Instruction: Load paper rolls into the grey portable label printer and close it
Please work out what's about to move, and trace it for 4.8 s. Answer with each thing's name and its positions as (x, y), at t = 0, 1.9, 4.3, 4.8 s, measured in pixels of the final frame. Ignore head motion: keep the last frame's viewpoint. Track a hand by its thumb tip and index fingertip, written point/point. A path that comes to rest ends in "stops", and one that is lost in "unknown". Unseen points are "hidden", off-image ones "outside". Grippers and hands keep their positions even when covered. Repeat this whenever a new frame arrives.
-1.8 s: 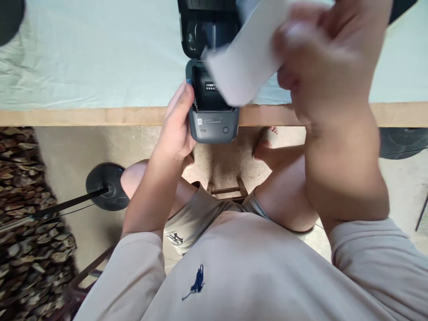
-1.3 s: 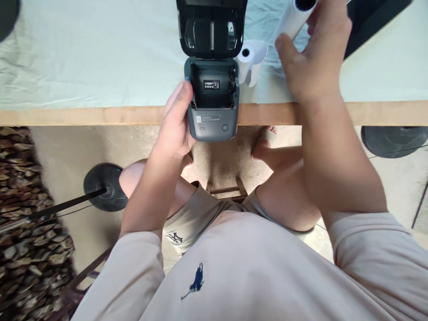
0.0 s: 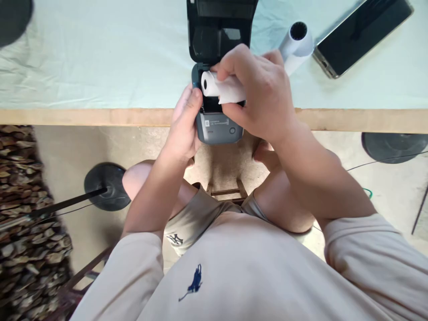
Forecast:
grey portable label printer: (218, 100) (215, 99) (196, 87) (200, 86)
white paper roll with wide black core: (294, 46) (294, 46) (294, 46) (294, 37)
white paper roll with narrow core: (221, 86) hidden (241, 71) (244, 73)
left hand: (193, 81)/(213, 79) (183, 81)/(212, 79) (161, 75)/(211, 72) (168, 76)/(215, 70)

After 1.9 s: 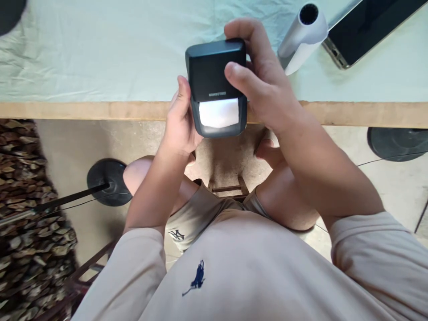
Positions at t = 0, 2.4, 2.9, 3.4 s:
grey portable label printer: (217, 89) (197, 76) (201, 75) (213, 82)
white paper roll with wide black core: (302, 34) (302, 34) (303, 23) (221, 68)
left hand: (183, 69)/(214, 68) (160, 62)/(213, 59) (168, 64)/(218, 57) (188, 72)/(200, 46)

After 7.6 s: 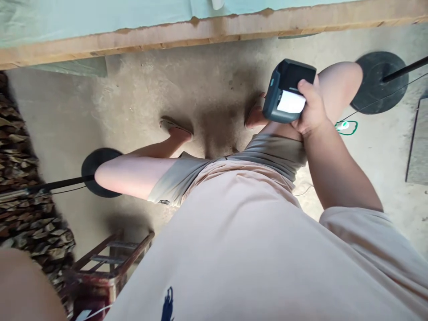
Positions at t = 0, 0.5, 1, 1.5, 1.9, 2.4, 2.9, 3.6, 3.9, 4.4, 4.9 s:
grey portable label printer: (289, 91) (251, 47) outside outside outside outside outside outside outside outside outside
white paper roll with narrow core: (218, 4) (218, 4) (218, 4) (218, 4) (218, 4) (218, 4) (218, 4) (218, 4) (218, 4) (214, 3) outside
right hand: (297, 82)/(295, 75) (253, 25)/(267, 10) unknown

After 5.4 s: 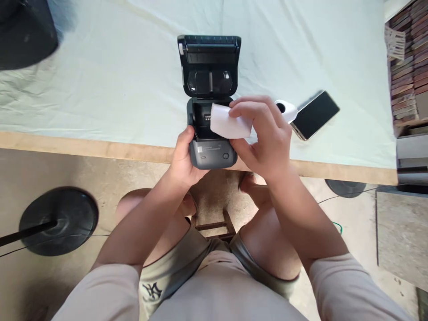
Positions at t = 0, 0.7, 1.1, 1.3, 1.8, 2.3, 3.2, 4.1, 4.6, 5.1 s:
grey portable label printer: (212, 128) (213, 128) (217, 128) (224, 133) (220, 138) (218, 135) (235, 138) (212, 122) (216, 125) (223, 128)
white paper roll with wide black core: (284, 111) (284, 111) (284, 111) (284, 111) (284, 111) (284, 111) (284, 111) (284, 111) (275, 114) (260, 120)
white paper roll with narrow core: (230, 120) (211, 133) (215, 133) (223, 137) hidden hidden (238, 141) (248, 129) (264, 133) (264, 133)
left hand: (190, 118)/(213, 120) (195, 128)/(213, 124) (218, 140)/(216, 112) (224, 154)/(220, 120) (211, 132)/(221, 119) (196, 117)/(215, 123) (225, 132)/(233, 126) (188, 116)/(211, 118) (191, 116)/(214, 120) (199, 119)/(222, 123)
right hand: (235, 133)/(228, 121) (218, 153)/(217, 146) (232, 144)/(231, 134) (259, 118)/(274, 77) (221, 136)/(231, 115) (224, 144)/(226, 107) (239, 143)/(233, 133) (246, 139)/(244, 122) (265, 120)/(279, 104) unknown

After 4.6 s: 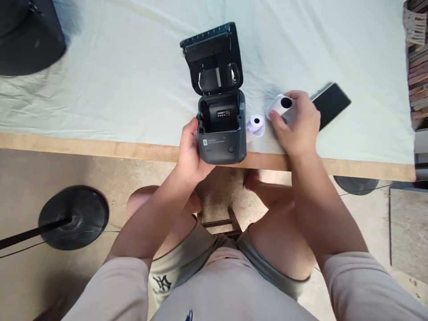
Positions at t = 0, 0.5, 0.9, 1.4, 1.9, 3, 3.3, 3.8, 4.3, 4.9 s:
grey portable label printer: (221, 121) (228, 124) (235, 128) (234, 128) (242, 135) (238, 134) (246, 132) (247, 131) (234, 127) (233, 127)
white paper roll with wide black core: (282, 109) (266, 115) (244, 124) (240, 133) (250, 144) (256, 146) (257, 146) (256, 135) (332, 106) (306, 111)
left hand: (196, 114)/(219, 117) (204, 116)/(227, 119) (220, 122)/(230, 122) (228, 134)/(231, 124) (242, 153)/(232, 120) (210, 116)/(234, 120) (218, 112)/(244, 121) (232, 125)/(245, 125) (215, 118)/(234, 122) (209, 118)/(233, 118)

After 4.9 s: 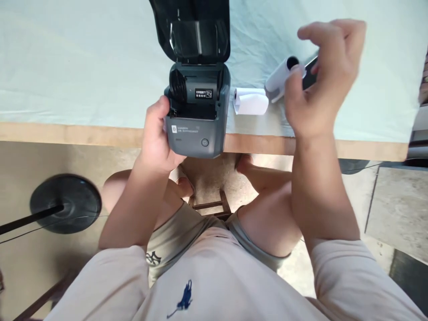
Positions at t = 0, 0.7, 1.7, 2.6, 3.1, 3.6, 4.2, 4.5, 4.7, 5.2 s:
grey portable label printer: (197, 103) (196, 106) (203, 107) (204, 109) (209, 114) (197, 118) (205, 114) (212, 114) (215, 117) (210, 114)
white paper roll with narrow core: (251, 102) (247, 102) (264, 81) (213, 108) (211, 120) (212, 119) (214, 118) (215, 117) (218, 118) (257, 83)
left hand: (165, 92)/(192, 91) (165, 96)/(191, 95) (178, 100)/(202, 97) (184, 101)/(202, 100) (206, 140)/(204, 102) (180, 114)/(192, 93) (165, 86)/(199, 97) (186, 98)/(213, 103) (196, 105)/(213, 108) (188, 99)/(210, 104)
right hand: (290, 75)/(285, 42) (240, 112)/(239, 97) (241, 107)/(274, 75) (219, 123)/(214, 114) (254, 98)/(281, 33) unknown

